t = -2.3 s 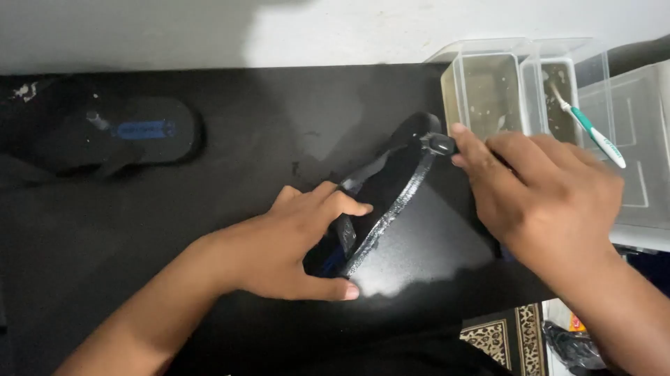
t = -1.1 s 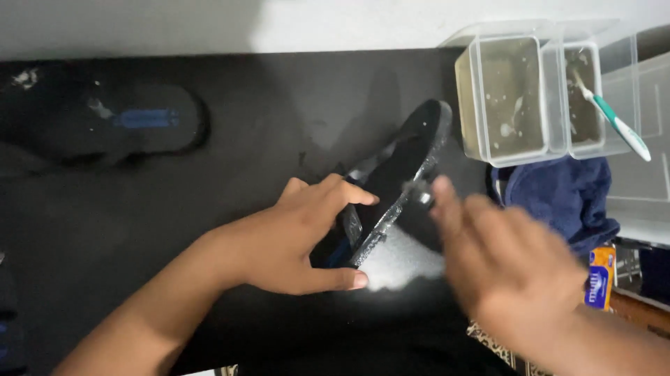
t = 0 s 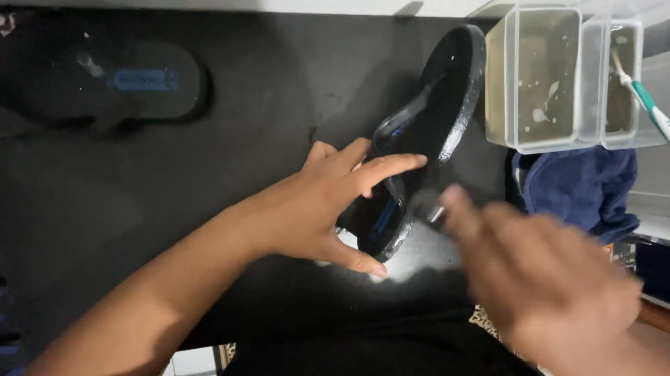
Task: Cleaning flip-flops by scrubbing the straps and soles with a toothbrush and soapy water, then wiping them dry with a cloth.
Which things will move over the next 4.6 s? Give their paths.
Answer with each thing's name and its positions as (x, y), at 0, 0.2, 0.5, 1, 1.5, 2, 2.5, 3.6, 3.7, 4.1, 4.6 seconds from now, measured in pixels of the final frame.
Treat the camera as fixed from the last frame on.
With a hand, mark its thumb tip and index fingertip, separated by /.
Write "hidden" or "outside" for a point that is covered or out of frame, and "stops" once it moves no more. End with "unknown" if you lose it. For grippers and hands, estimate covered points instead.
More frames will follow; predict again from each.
black-handled brush: (434, 213) (393, 260) (397, 244) (433, 190) (432, 184) (459, 122) (489, 31) (480, 181) (662, 93) (645, 96) (648, 109)
left hand: (384, 278)/(419, 162) (382, 279)/(419, 162) (383, 277)/(420, 162) (379, 278)/(422, 164) (376, 274)/(418, 160) (374, 278)/(417, 160) (377, 280)/(413, 161) (372, 278)/(408, 159) (371, 281)/(412, 164) (360, 286)/(411, 175) (355, 281)/(405, 174)
right hand: (463, 235)/(454, 193) (440, 289)/(404, 244) (451, 273)/(415, 228) (461, 207)/(465, 189) (470, 211)/(451, 170) (477, 117)/(467, 106) (511, 24)/(498, 21) (535, 220)/(524, 196) outside (634, 108)/(631, 86) (544, 207)/(603, 164)

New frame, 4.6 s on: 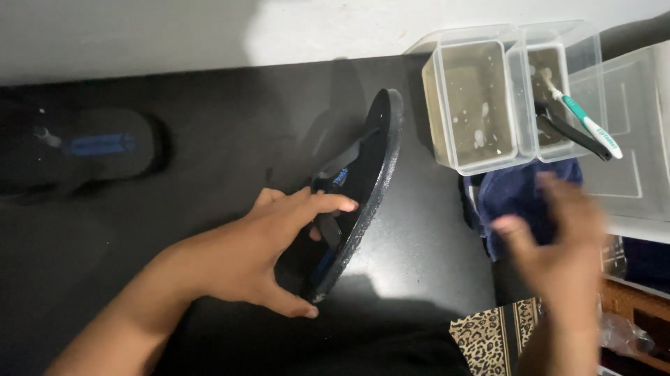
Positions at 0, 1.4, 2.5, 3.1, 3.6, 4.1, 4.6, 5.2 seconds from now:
black flip-flop with blue logo: (358, 188) (350, 194) (269, 165) (202, 167) (221, 160) (301, 163) (296, 152) (356, 202)
dark blue cloth: (518, 204) (310, 312) (350, 265) (343, 171) (364, 167) (461, 225) (376, 259) (498, 237)
left hand: (312, 319)/(351, 210) (300, 324)/(346, 201) (236, 209)/(240, 136) (149, 227)/(155, 136) (169, 222)/(182, 135) (245, 228)/(261, 165) (261, 213)/(259, 150) (312, 272)/(349, 237)
right hand: (495, 222)/(540, 177) (321, 337)/(299, 307) (322, 328)/(297, 294) (243, 196)/(244, 177) (294, 215)/(296, 205) (431, 272)/(422, 233) (336, 335)/(312, 289) (473, 263)/(467, 240)

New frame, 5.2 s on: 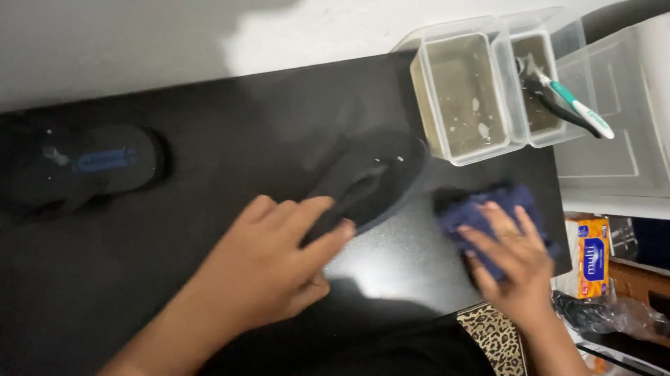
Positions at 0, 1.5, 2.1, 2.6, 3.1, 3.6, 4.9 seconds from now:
black flip-flop with blue logo: (351, 198) (354, 218) (360, 224) (369, 227) (373, 226) (377, 225) (354, 196)
white and green toothbrush: (571, 100) (571, 100) (571, 100) (571, 100) (571, 100) (564, 90) (586, 58)
dark blue cloth: (494, 225) (499, 217) (504, 211) (526, 190) (515, 196) stops
left hand: (313, 269)/(346, 232) (322, 264)/(324, 180) (318, 244)/(301, 227) (321, 251)/(338, 212) (321, 242)/(333, 221) (326, 245)/(335, 224) (305, 220)/(313, 207)
right hand: (473, 252)/(465, 230) (394, 265)/(405, 218) (464, 248)/(471, 206) (497, 191)/(511, 168) (533, 112)/(556, 102) (549, 90)/(573, 83) (582, 75)/(594, 64)

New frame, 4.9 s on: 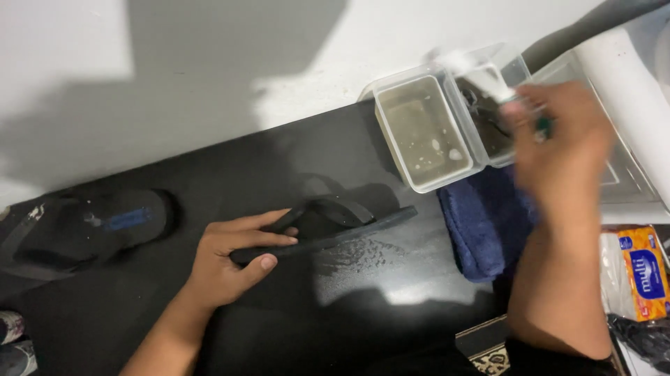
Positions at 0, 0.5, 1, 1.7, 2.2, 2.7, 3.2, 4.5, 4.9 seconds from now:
black flip-flop with blue logo: (322, 230) (322, 231) (314, 234) (308, 245) (307, 247) (300, 251) (315, 240) (313, 246) (320, 249)
white and green toothbrush: (502, 92) (486, 131) (475, 140) (399, 224) (222, 325) (280, 309) (332, 275) (405, 231) (388, 243)
left hand: (278, 254)/(289, 242) (278, 253)/(289, 241) (277, 266)/(301, 242) (296, 301)/(288, 247) (291, 299)/(290, 259) (281, 299)/(290, 259) (296, 291)/(291, 255) (283, 304)/(283, 262) (295, 302)/(287, 264)
right hand: (512, 104)/(519, 94) (496, 135)/(495, 127) (507, 136)/(493, 139) (446, 211)/(437, 210) (318, 304)/(307, 280) (351, 288)/(360, 283) (380, 271)/(380, 266) (430, 240)/(425, 235) (412, 251)/(409, 242)

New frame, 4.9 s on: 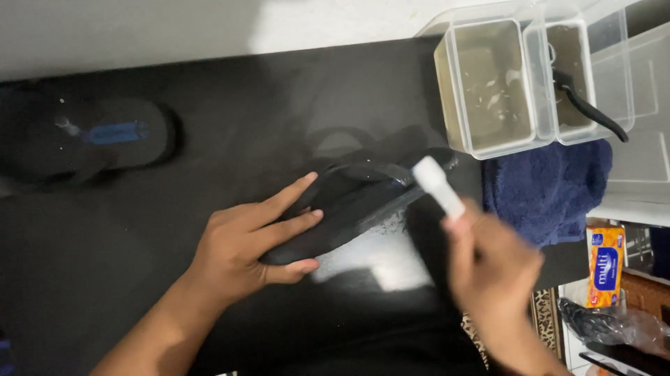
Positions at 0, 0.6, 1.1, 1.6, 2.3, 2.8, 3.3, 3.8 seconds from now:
white and green toothbrush: (456, 211) (448, 222) (464, 199) (441, 220) (426, 236) (422, 227) (390, 248) (371, 260)
left hand: (321, 261)/(315, 217) (317, 258)/(311, 217) (316, 257)/(310, 214) (316, 257)/(309, 215) (316, 258)/(310, 215) (317, 255)/(310, 217) (328, 257)/(309, 218) (324, 281)/(308, 221)
right hand: (458, 223)/(452, 212) (452, 237)/(441, 228) (454, 209)/(460, 190) (439, 233)/(436, 217) (422, 252)/(419, 229) (422, 242)/(412, 239) (390, 255)/(379, 231) (373, 267)/(362, 258)

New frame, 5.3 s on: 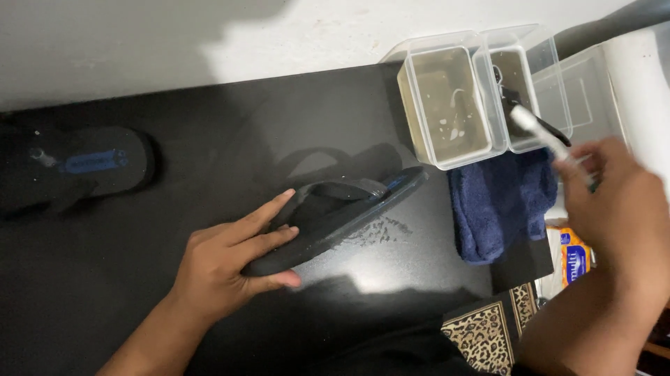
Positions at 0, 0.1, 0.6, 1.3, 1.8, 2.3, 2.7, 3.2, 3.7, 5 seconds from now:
white and green toothbrush: (563, 155) (548, 163) (551, 126) (505, 165) (506, 173) (439, 194) (439, 198) (458, 187) (399, 240) (304, 299)
left hand: (301, 284)/(292, 233) (301, 282)/(292, 232) (302, 283)/(294, 233) (302, 279)/(291, 233) (299, 272)/(283, 229) (302, 258)/(285, 229) (308, 258)/(288, 229) (305, 257)/(287, 229) (313, 258)/(287, 229) (307, 258)/(290, 235)
right hand: (562, 164)/(572, 158) (551, 176)/(554, 171) (549, 137)/(559, 128) (509, 175)/(507, 163) (504, 187)/(513, 174) (443, 207)/(439, 193) (443, 209)/(440, 197) (456, 198)/(452, 182) (398, 255)/(389, 242) (316, 297)/(302, 274)

